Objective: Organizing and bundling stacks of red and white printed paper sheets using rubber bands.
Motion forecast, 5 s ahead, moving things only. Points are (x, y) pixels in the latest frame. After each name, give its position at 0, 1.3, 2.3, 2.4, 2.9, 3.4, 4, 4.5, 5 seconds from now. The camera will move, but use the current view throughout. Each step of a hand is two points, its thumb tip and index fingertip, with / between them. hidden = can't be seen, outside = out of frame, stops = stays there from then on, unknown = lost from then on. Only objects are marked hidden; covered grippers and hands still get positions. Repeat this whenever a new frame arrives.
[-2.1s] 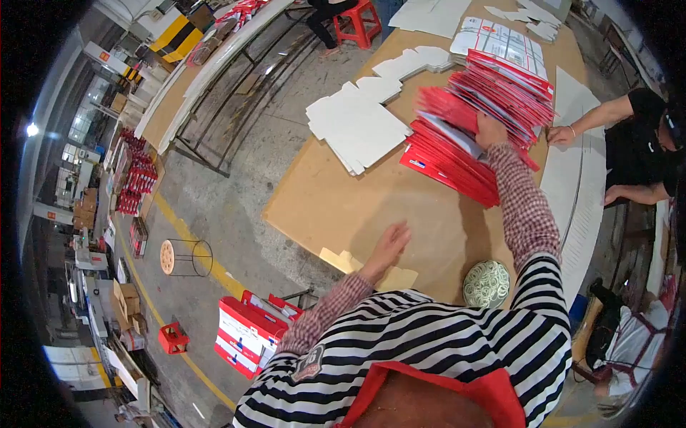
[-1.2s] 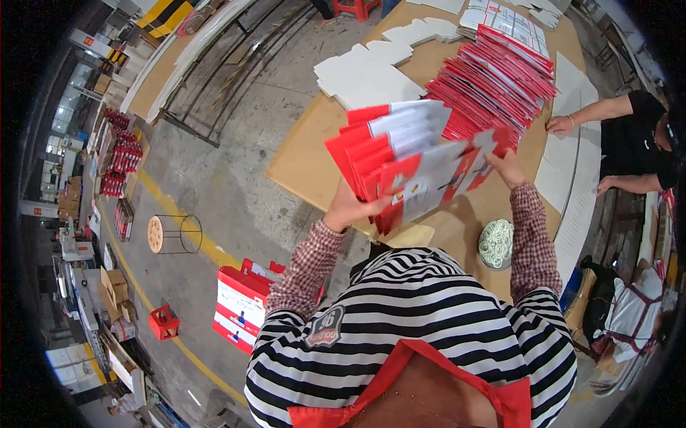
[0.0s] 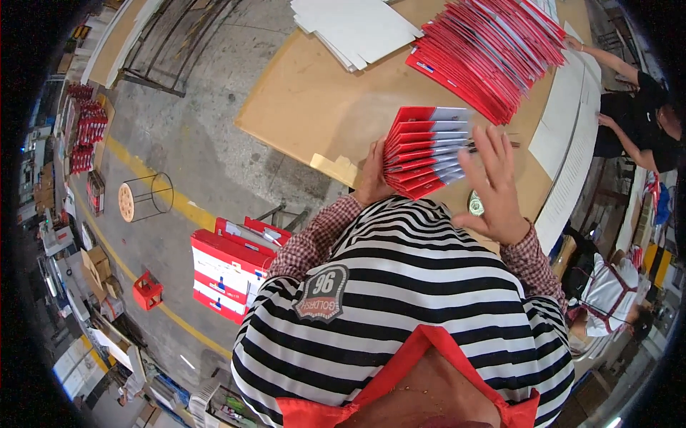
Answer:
bundle of red and white printed sheets: (429, 152) (429, 159) (403, 119) (401, 116) (388, 107) (394, 88) (378, 79) (361, 84) (381, 141)
left hand: (411, 183)/(389, 133) (413, 185)/(394, 137) (388, 151)/(372, 128) (383, 148)/(367, 126) (373, 129)/(353, 109) (357, 98)/(343, 86) (329, 97)/(311, 86) (327, 116)/(301, 94) (354, 161)/(352, 150)
right hand: (451, 216)/(462, 146) (436, 182)/(443, 164) (513, 48)/(517, 42) (521, 48)/(524, 42) (524, 48)/(523, 46) (453, 89)/(461, 65) (333, 121)/(337, 86) (428, 78)/(464, 56) (448, 158)/(451, 148)

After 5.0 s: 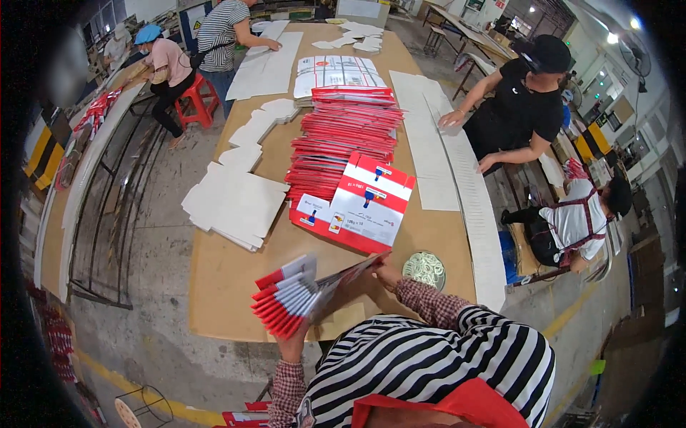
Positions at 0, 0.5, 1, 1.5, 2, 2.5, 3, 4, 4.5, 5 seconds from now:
bundle of red and white printed sheets: (309, 294) (301, 304) (297, 305) (297, 303) (301, 287) (332, 285) (340, 291) (322, 308) (306, 294) (310, 327)
rubber band: hidden hidden hidden hidden hidden (397, 309) (356, 268) (314, 284) (311, 309) (262, 304)
left hand: (299, 321)/(292, 314) (304, 322)/(296, 316) (313, 325)/(306, 318) (312, 323)/(306, 316) (312, 316)/(306, 311) (334, 314)/(311, 300) (331, 312)/(312, 303) (295, 261)/(310, 276) (320, 309)/(290, 309) (305, 344)/(273, 335)
right hand: (366, 272)/(363, 263) (418, 257)/(420, 250) (422, 274)/(425, 270) (423, 272)/(427, 269) (435, 256)/(438, 255) (406, 302)/(400, 305) (369, 296)/(326, 259) (340, 299)/(326, 289) (323, 275)/(317, 266) (257, 284)/(256, 285)

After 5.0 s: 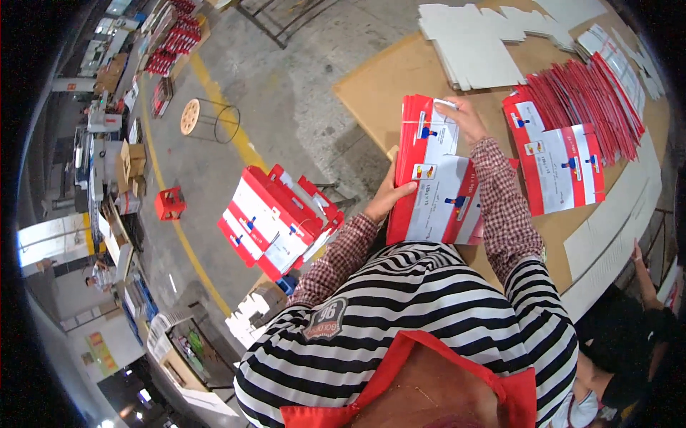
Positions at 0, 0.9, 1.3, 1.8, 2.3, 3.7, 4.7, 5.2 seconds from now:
bundle of red and white printed sheets: (434, 180) (448, 174) (447, 170) (444, 173) (461, 164) (254, 146) (271, 224) (276, 229)
rubber band: (423, 123) hidden hidden hidden (458, 166) (325, 201) (311, 207) (315, 208)
left hand: (417, 184)/(399, 152) (422, 196)/(418, 191) (424, 198)/(420, 192) (422, 187)/(412, 180) (445, 191)/(412, 147) (236, 219)/(225, 215) (267, 243)/(273, 249) (269, 246)/(274, 250)
right hand: (436, 107)/(433, 107) (412, 121)/(420, 106) (418, 119)/(419, 107) (500, 137)/(522, 123) (520, 142)/(519, 131) (275, 136)/(269, 133) (270, 208)/(272, 202) (276, 212)/(277, 205)

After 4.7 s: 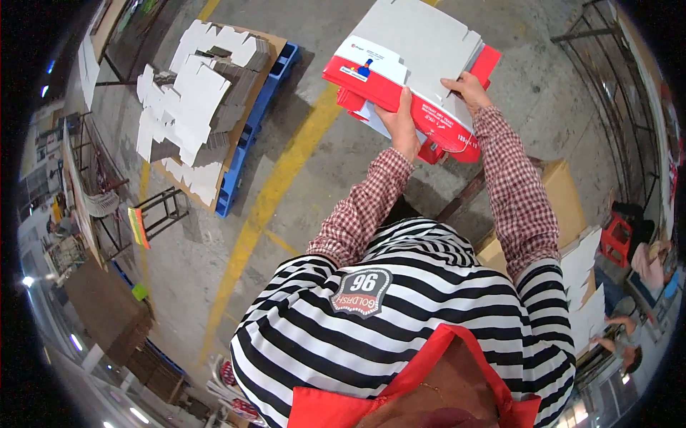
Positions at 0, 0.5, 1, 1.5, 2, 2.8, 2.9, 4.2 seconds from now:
red and white printed sheet: (497, 335) (497, 335) (497, 335) (497, 335) (497, 335) (497, 335) (497, 335) (486, 283)
rubber band: (461, 148) (456, 148) (450, 146) (455, 140) (440, 141) hidden hidden hidden
left hand: (405, 90)/(384, 88) (401, 93)/(381, 89) (394, 92)/(380, 87) (397, 91)/(389, 85) (384, 87)/(397, 86) (362, 86)/(370, 88) (357, 86)/(366, 91) (504, 236)/(500, 236)
right hand: (440, 79)/(440, 75) (432, 84)/(434, 78) (428, 80)/(433, 77) (474, 88)/(477, 87) (463, 108)/(459, 104) (507, 199)/(526, 205) (509, 217)/(528, 225) (507, 326)/(517, 348)

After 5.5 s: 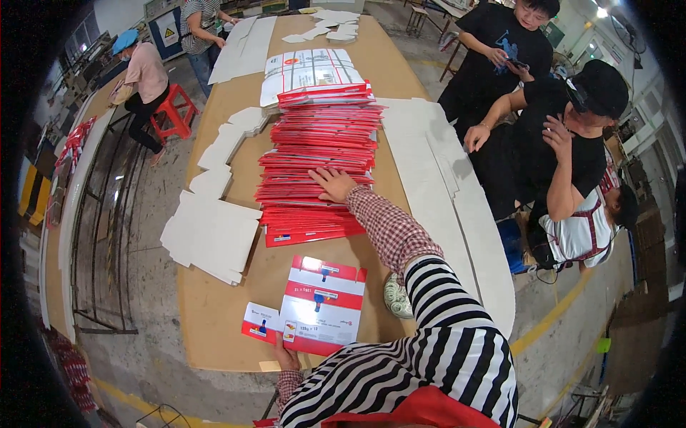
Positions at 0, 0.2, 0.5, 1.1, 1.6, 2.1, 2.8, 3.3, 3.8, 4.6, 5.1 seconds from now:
bundle of red and white printed sheets: (316, 178) (316, 178) (316, 178) (307, 166) (289, 216) (291, 307) (272, 330) (276, 318) (277, 312) (267, 308) (270, 321)
left hand: (277, 334)/(279, 326) (277, 334)/(280, 326) (277, 335)/(280, 327) (276, 331)/(279, 323) (264, 302)/(270, 292) (250, 330)/(268, 310) (255, 356)/(239, 348) (271, 352)/(250, 346) (252, 334)/(243, 331) (257, 336)/(236, 326) (263, 346)/(241, 341)
right hand: (319, 198)/(310, 171) (322, 193)/(308, 170) (326, 193)/(312, 167) (319, 172)/(316, 158) (303, 229)/(295, 214) (287, 332)/(283, 321) (309, 292)/(308, 257) (333, 291)/(323, 270) (320, 192)/(310, 173) (308, 281)/(311, 245) (321, 257)/(308, 236)

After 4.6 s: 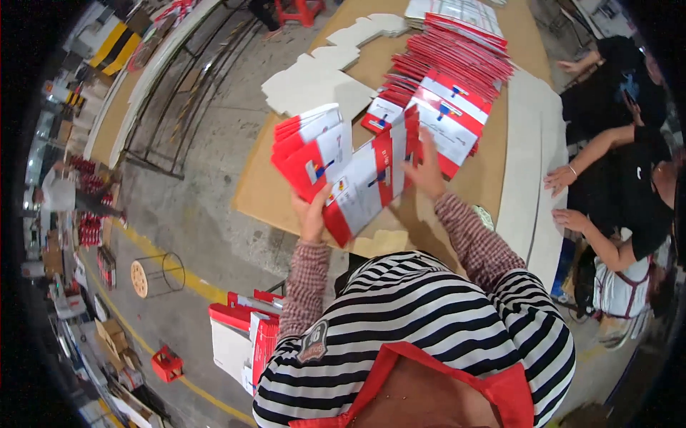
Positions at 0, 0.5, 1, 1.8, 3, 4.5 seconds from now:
bundle of red and white printed sheets: (345, 173) (339, 187) (330, 170) (359, 151) (386, 177) (386, 180)
red and white printed sheet: (445, 120) (445, 120) (472, 94) hidden hidden hidden
left hand: (328, 186)/(310, 171) (325, 203)/(304, 191) (302, 183)/(288, 176) (338, 171)/(322, 152) (388, 206)/(358, 173) (386, 206)/(361, 179)
right hand: (401, 162)/(421, 131) (415, 157)/(414, 131) (442, 124)/(444, 107) (407, 153)/(438, 120) (402, 224)/(405, 201) (389, 183)/(393, 179)

